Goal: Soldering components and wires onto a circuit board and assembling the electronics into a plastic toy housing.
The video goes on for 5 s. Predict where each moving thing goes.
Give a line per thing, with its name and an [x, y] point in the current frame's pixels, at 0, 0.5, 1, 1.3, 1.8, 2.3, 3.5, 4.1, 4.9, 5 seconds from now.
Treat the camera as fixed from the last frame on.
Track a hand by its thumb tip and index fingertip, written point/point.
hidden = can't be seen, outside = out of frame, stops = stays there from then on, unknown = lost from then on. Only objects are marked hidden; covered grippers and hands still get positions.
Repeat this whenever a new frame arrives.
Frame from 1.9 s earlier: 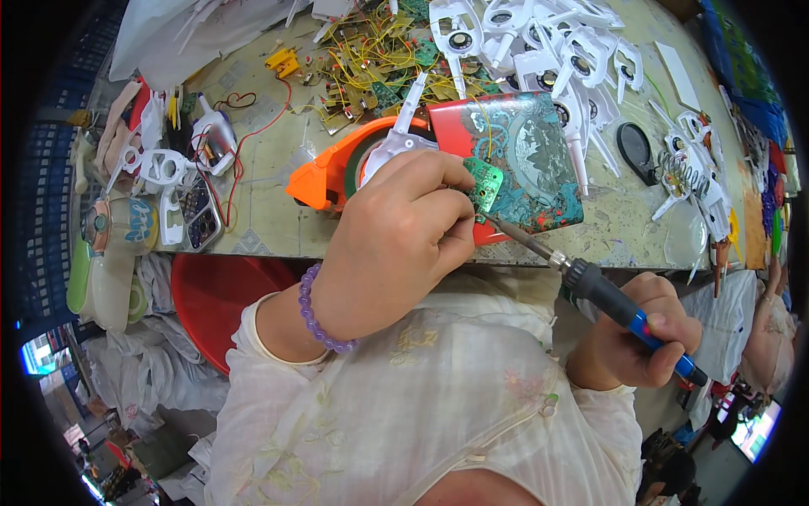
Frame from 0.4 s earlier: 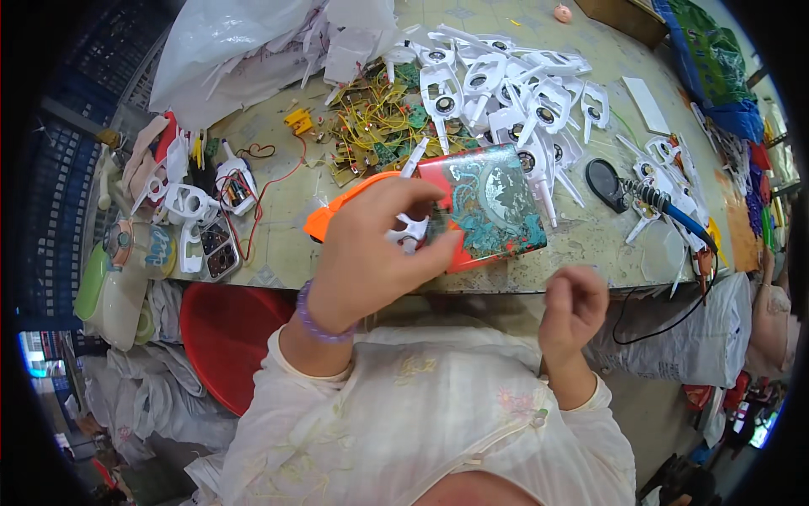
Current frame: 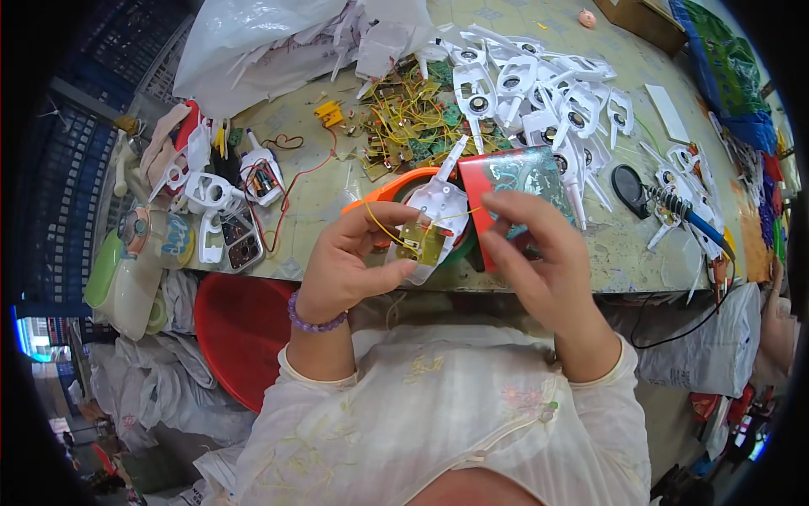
blue and black soldering iron: [689, 215] [689, 215] [689, 215] [689, 215] [689, 215] [689, 215] [689, 215] [689, 215] [621, 290] [619, 287]
green circuit board with yellow wires: [421, 242] [433, 242] [437, 246] [417, 258] [411, 252] [395, 238] hidden hidden hidden hidden
white toy front housing with speaker: [579, 113] [579, 113] [579, 113] [579, 113] [586, 104] [515, 173] [518, 198] stops
left hand: [408, 268]/[411, 211] [422, 268]/[426, 216] [429, 271]/[427, 223] [417, 264]/[414, 224] [406, 232]/[407, 214] [419, 233]/[418, 214] [501, 239]/[501, 229] stops
right hand: [489, 243]/[488, 202] [475, 231]/[464, 192] [446, 228]/[414, 215] [442, 258]/[417, 239] [578, 144]/[558, 124] [518, 267]/[510, 254] [517, 295]/[511, 280] [716, 244]/[720, 241] [700, 372]/[684, 335] [697, 372]/[682, 334]

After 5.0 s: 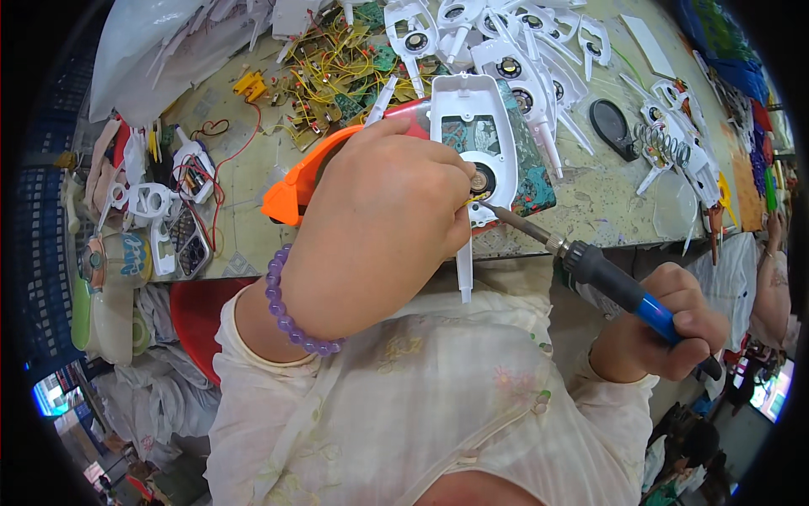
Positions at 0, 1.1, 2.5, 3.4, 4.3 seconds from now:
blue and black soldering iron: [612, 281] [609, 300] [650, 274] [624, 283] [637, 278]
left hand: [450, 205]/[446, 200] [448, 207]/[447, 200] [427, 258]/[434, 251] [442, 214]/[443, 217] [454, 213]/[454, 208]
right hand: [702, 374]/[687, 321] [671, 413]/[676, 356] [706, 351]/[689, 311] [687, 372]/[674, 320] [700, 366]/[686, 319]

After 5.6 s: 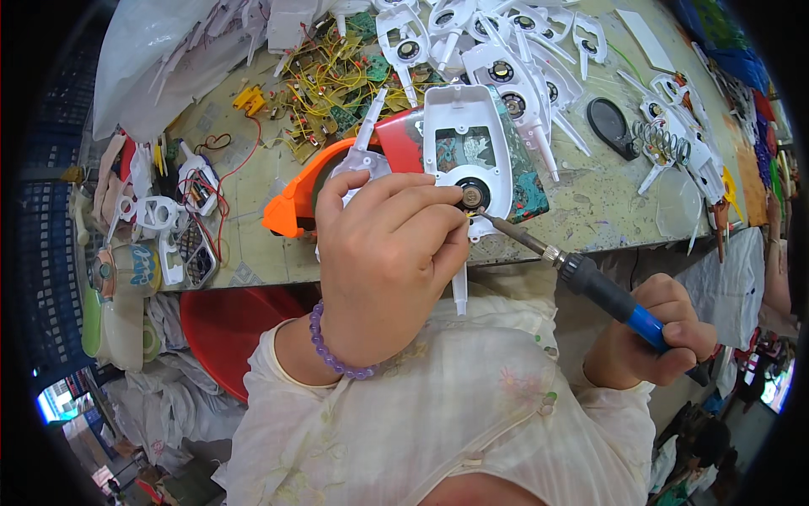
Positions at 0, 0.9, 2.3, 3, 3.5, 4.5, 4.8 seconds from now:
blue and black soldering iron: [600, 290] [597, 295] [692, 164] stops
green circuit board with yellow wires: hidden hidden hidden [400, 231] [340, 204] hidden hidden
white toy back housing with antenna: [360, 171] [360, 171] [360, 171] [360, 171] [360, 171] [367, 215] [351, 207]
white toy front housing with speaker: [468, 164] [467, 165] [469, 166] [444, 187] [378, 216] [356, 216] [346, 213]
left hand: [450, 227]/[452, 223] [453, 227]/[452, 221] [455, 223]/[454, 219] [416, 264]/[403, 242] [321, 184]/[329, 164] [405, 242]/[334, 149] [373, 245]/[328, 149]
right hand: [682, 381]/[672, 331] [682, 398]/[676, 340] [542, 243]/[549, 231] [442, 297]/[412, 294] [303, 82]/[322, 87] [363, 108]/[369, 96] [342, 78]/[360, 62]

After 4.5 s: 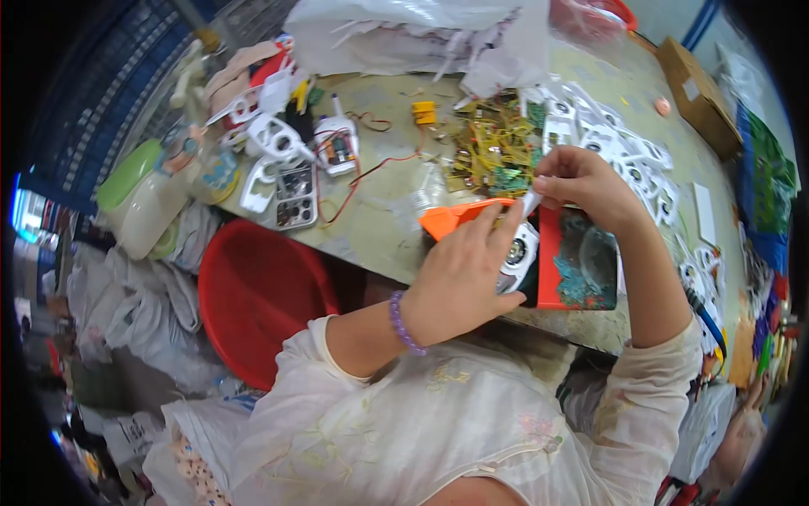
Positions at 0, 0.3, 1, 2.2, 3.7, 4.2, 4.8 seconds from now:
white toy back housing with antenna: [503, 259] [498, 249] [295, 318] hidden hidden hidden hidden
white toy front housing with speaker: [516, 257] [511, 246] [300, 320] hidden [328, 323] stops
left hand: [514, 292]/[515, 203] [490, 283]/[510, 200] [292, 301]/[289, 298] [476, 59]/[464, 55] [478, 158]/[486, 148] [485, 118]/[482, 118] [477, 84]/[476, 86]
right hand: [537, 186]/[540, 179] [536, 158]/[539, 150] [647, 319]/[648, 300] [613, 344]/[622, 336] [602, 337]/[612, 329] [598, 336]/[609, 328] [605, 323]/[614, 313]

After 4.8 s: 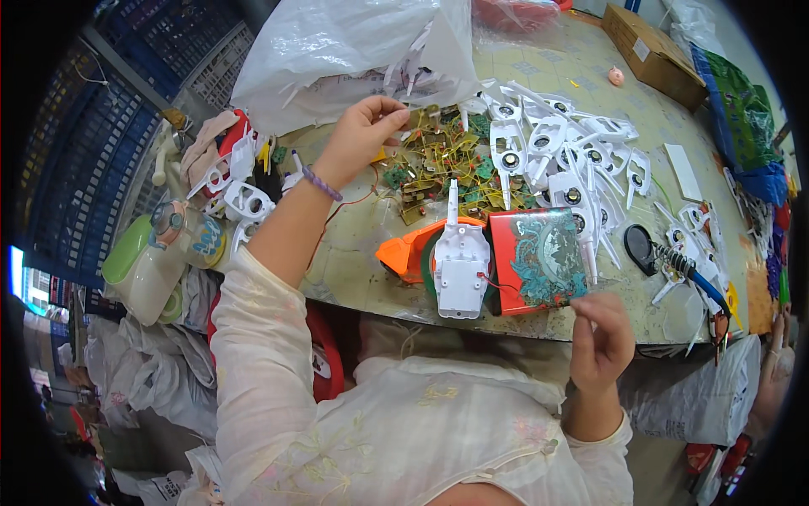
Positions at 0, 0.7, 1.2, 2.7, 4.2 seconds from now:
green circuit board with yellow wires: hidden [554, 249] [541, 271] [523, 266] [477, 274]
red and teal patterned box: [537, 259] [537, 259] [537, 259] [537, 259] [494, 266]
left hand: [407, 115]/[409, 116] [455, 249]/[460, 237] [496, 290]/[504, 277] [495, 296]/[496, 285] [446, 293]/[449, 282]
right hand: [576, 316]/[581, 305] [573, 246]/[569, 233] [533, 307]/[543, 295] [534, 285]/[554, 263] [523, 289]/[523, 251]

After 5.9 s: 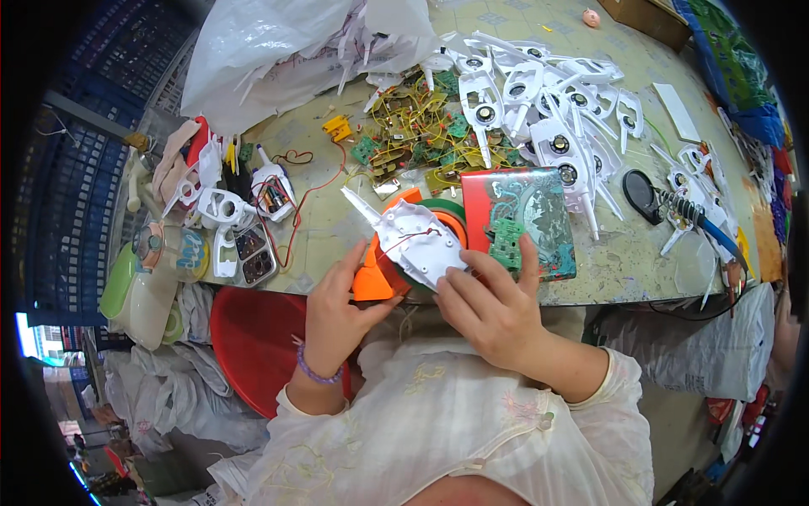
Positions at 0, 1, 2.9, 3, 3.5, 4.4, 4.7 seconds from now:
white toy back housing with antenna: [420, 244] [411, 238] [576, 176] [579, 175] [579, 180] [436, 254] [433, 260]
orange tape dispenser with green tape: [398, 253] [391, 245] [433, 237] [430, 236] [435, 239] [448, 225] [448, 225]
left hand: [394, 299]/[363, 242] [389, 282]/[364, 230] [452, 288]/[442, 193] [445, 285]/[436, 192] [446, 289]/[459, 212] [413, 238]/[411, 216] [415, 243]/[408, 217]
right hand: [453, 301]/[453, 286] [430, 283]/[416, 239] [570, 238]/[597, 189] [572, 236]/[599, 187] [580, 236]/[601, 190] [434, 313]/[444, 271] [478, 297]/[483, 271]

